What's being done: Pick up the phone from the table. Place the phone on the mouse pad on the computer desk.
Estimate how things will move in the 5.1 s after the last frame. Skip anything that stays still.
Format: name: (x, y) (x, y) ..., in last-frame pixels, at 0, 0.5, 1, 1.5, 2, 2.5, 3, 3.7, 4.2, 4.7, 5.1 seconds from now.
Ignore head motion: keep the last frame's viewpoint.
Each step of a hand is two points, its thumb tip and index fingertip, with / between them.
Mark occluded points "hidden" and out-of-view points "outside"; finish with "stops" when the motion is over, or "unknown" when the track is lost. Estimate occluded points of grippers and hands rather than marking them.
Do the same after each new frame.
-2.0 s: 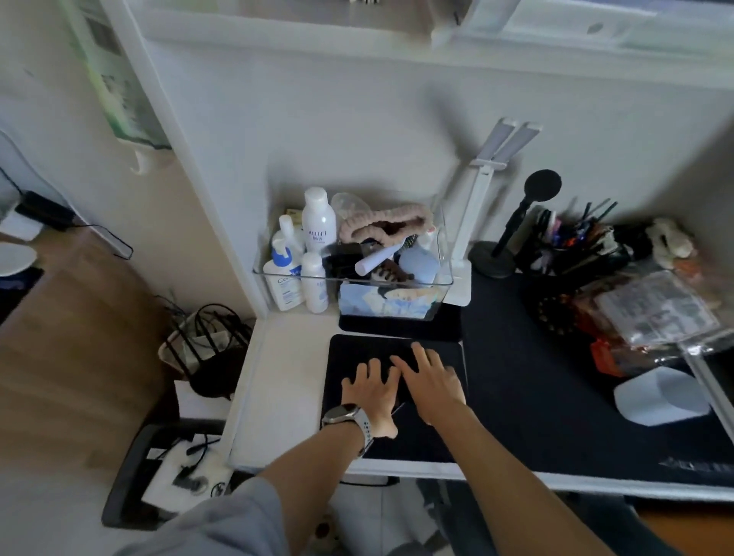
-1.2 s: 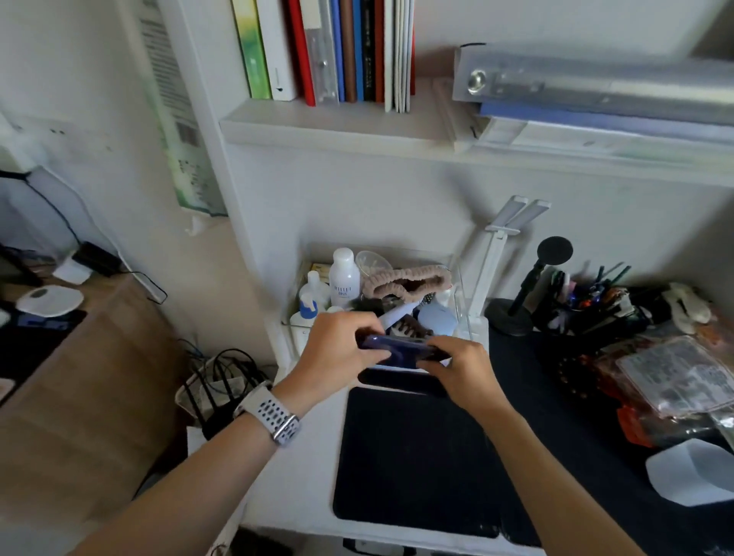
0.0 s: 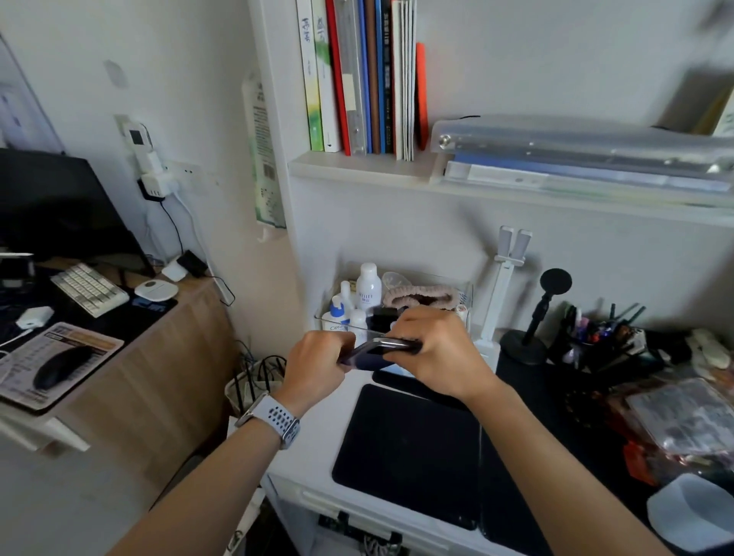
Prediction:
dark blue smartphone: (378, 351) (360, 341) (158, 339) outside outside outside outside outside outside outside outside
left hand: (345, 362)/(347, 359) (326, 357)/(329, 346) (161, 344)/(155, 338) outside outside outside outside outside outside outside outside
right hand: (389, 352)/(391, 349) (395, 328)/(388, 307) (214, 328)/(209, 330) outside outside outside outside outside outside outside/(19, 296) (17, 319)/(44, 309)

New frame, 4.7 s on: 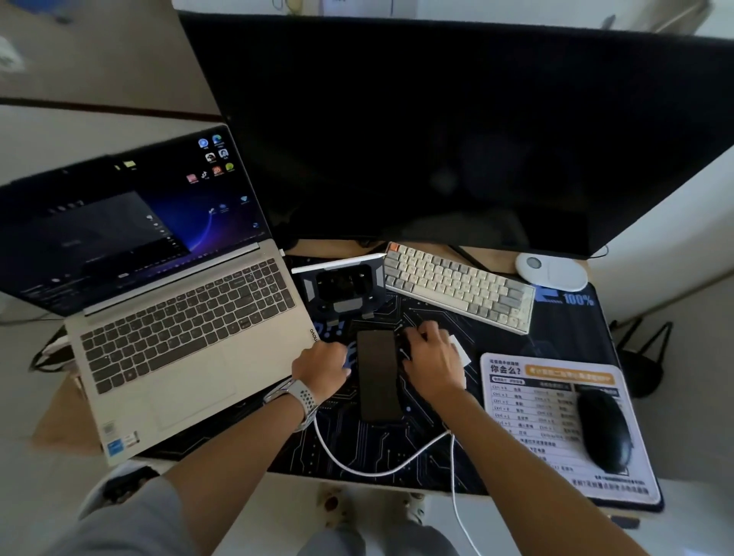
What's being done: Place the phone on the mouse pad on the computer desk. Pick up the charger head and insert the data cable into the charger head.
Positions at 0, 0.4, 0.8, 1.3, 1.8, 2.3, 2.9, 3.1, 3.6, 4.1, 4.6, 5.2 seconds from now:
white charger head: (458, 352) (440, 353) (438, 270) (449, 202) (447, 211) (417, 282) (399, 313) (412, 276) (447, 202) (429, 195) (423, 200) (427, 192)
white charging cable: (413, 457) (413, 457) (413, 457) (413, 457) (413, 457) (413, 457) (449, 431) (448, 410) (456, 390) (482, 378) stops
left hand: (347, 364)/(337, 367) (378, 344)/(369, 352) (440, 258)/(436, 270) (444, 204)/(464, 204) (436, 189)/(465, 210) (421, 259)/(429, 277) (401, 291)/(406, 307) (411, 252)/(421, 269) (451, 170)/(456, 186) (429, 163)/(436, 171) (430, 170)/(433, 171) (432, 161)/(431, 158)
right hand: (405, 361)/(409, 331) (437, 368)/(453, 341) (437, 288)/(448, 242) (448, 230)/(454, 168) (445, 237)/(449, 176) (466, 315)/(461, 287) (450, 368)/(460, 368) (458, 296)/(462, 293) (497, 207)/(502, 191) (468, 191)/(468, 184) (467, 214)/(464, 218) (461, 200)/(467, 197)

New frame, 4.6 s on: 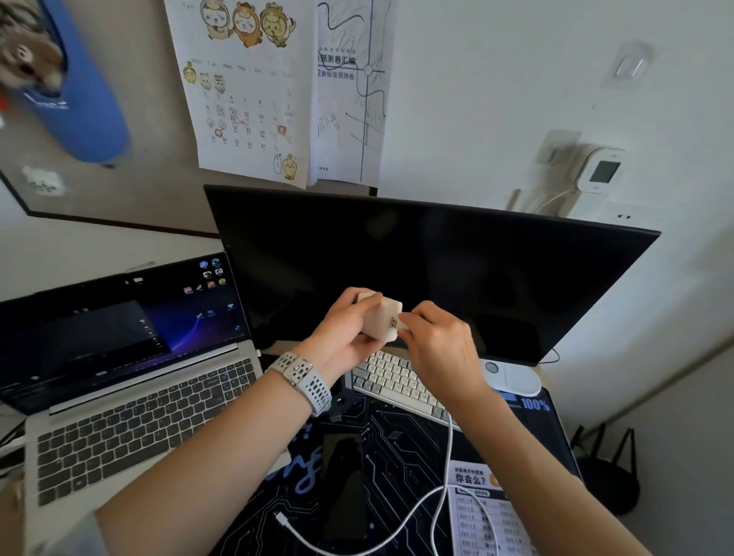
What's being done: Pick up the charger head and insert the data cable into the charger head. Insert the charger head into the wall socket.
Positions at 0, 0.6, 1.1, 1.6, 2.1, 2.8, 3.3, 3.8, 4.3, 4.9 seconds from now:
white charger head: (381, 316) (383, 311) (389, 311) (394, 313) (416, 323) (429, 327) (416, 319) (403, 321) (460, 315) (563, 295)
white charging cable: (444, 488) (431, 496) (438, 496) (409, 494) (391, 515) (412, 499) (399, 503) (460, 490) (457, 527) (475, 553)
left hand: (384, 296)/(386, 296) (384, 290)/(385, 286) (388, 290)/(392, 289) (388, 304)/(375, 275) (423, 339)/(410, 295) (420, 343)/(414, 300) (402, 309)/(393, 289) (383, 307)/(381, 303) (458, 303)/(449, 286) (558, 283)/(549, 279)
right hand: (414, 332)/(411, 335) (407, 321)/(411, 319) (408, 320)/(409, 321) (394, 338)/(414, 303) (403, 340)/(411, 316) (426, 337)/(442, 312) (420, 330)/(425, 305) (433, 316)/(421, 309) (467, 332)/(467, 303) (558, 317)/(590, 294)

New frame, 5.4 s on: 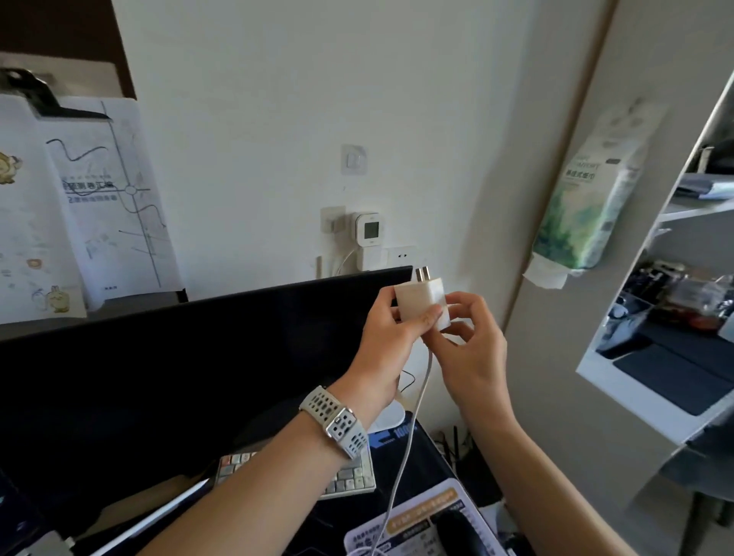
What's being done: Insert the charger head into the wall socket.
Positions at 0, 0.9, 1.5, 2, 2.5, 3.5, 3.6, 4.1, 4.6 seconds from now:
white charger head: (422, 304) (446, 264) (418, 264) (409, 261) (407, 261) (405, 259) stops
white charging cable: (401, 472) (444, 395) (425, 376) hidden hidden hidden hidden hidden hidden
left hand: (439, 305)/(424, 292) (446, 269)/(454, 273) (423, 264)/(424, 267) (416, 259)/(420, 265) (409, 261)/(415, 267) (406, 256)/(407, 270) stops
right hand: (420, 319)/(440, 298) (457, 273)/(453, 267) (428, 266)/(426, 264) (420, 265)/(420, 263) (420, 263)/(418, 263) stops

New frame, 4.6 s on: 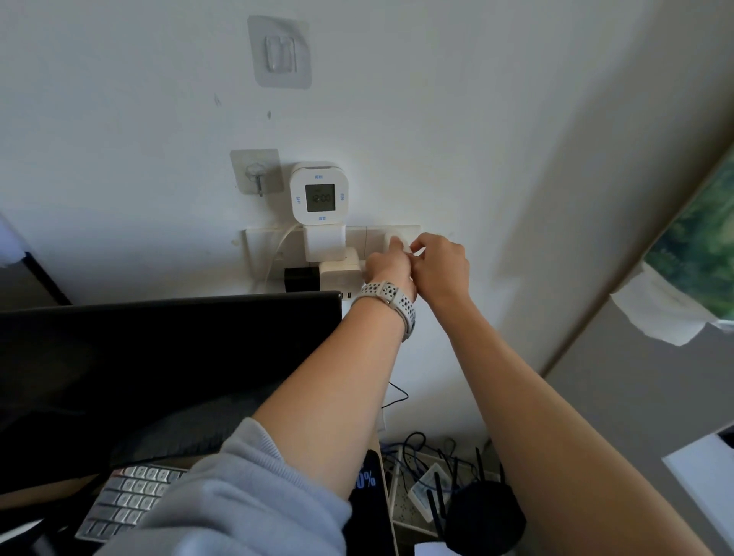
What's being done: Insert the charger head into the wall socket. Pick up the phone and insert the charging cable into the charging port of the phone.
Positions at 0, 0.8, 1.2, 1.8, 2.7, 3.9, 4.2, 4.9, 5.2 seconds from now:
white charger head: (393, 243) (380, 255) (371, 262) (371, 262) hidden hidden hidden hidden hidden
white charging cable: hidden (358, 393) (358, 393) (358, 393) (358, 393) outside outside outside outside
left hand: (398, 240)/(399, 257) (434, 164)/(449, 189) (220, 157)/(244, 144) unknown
right hand: (410, 252)/(413, 250) (445, 190)/(440, 208) (357, 112)/(320, 126) unknown

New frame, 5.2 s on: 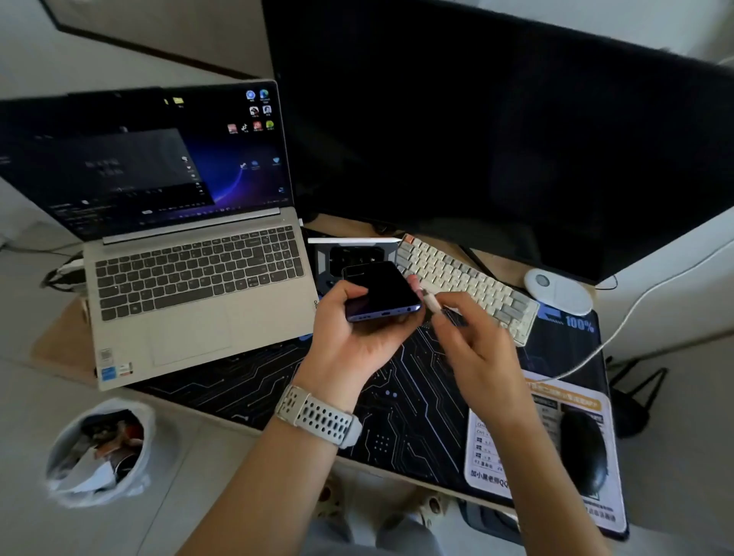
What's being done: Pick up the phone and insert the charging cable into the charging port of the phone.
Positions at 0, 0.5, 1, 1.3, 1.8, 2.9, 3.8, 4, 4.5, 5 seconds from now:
dark blue smartphone: (380, 291) (370, 274) (373, 267) (376, 275) (368, 280) (361, 264) (340, 247) (340, 242) (398, 185) (449, 220)
white charging cable: (585, 361) (602, 365) (612, 358) (621, 352) (622, 351) (634, 350) (642, 355) (639, 353) (630, 350) (614, 339)
left hand: (383, 286)/(400, 269) (370, 261)/(389, 250) (366, 241)/(391, 237) (352, 246)/(388, 251) (345, 234)/(396, 253) (355, 219)/(393, 246) (381, 218)/(374, 248) (385, 214)/(370, 247) (328, 175)/(374, 200) (394, 173)/(399, 192)
right hand: (435, 315)/(422, 307) (438, 298)/(416, 334) (441, 274)/(406, 304) (435, 273)/(434, 264) (425, 292)/(422, 287) (426, 297)/(425, 294) (418, 304)/(425, 309) (420, 304)/(427, 305) (424, 318)/(430, 311) (472, 285)/(461, 244)

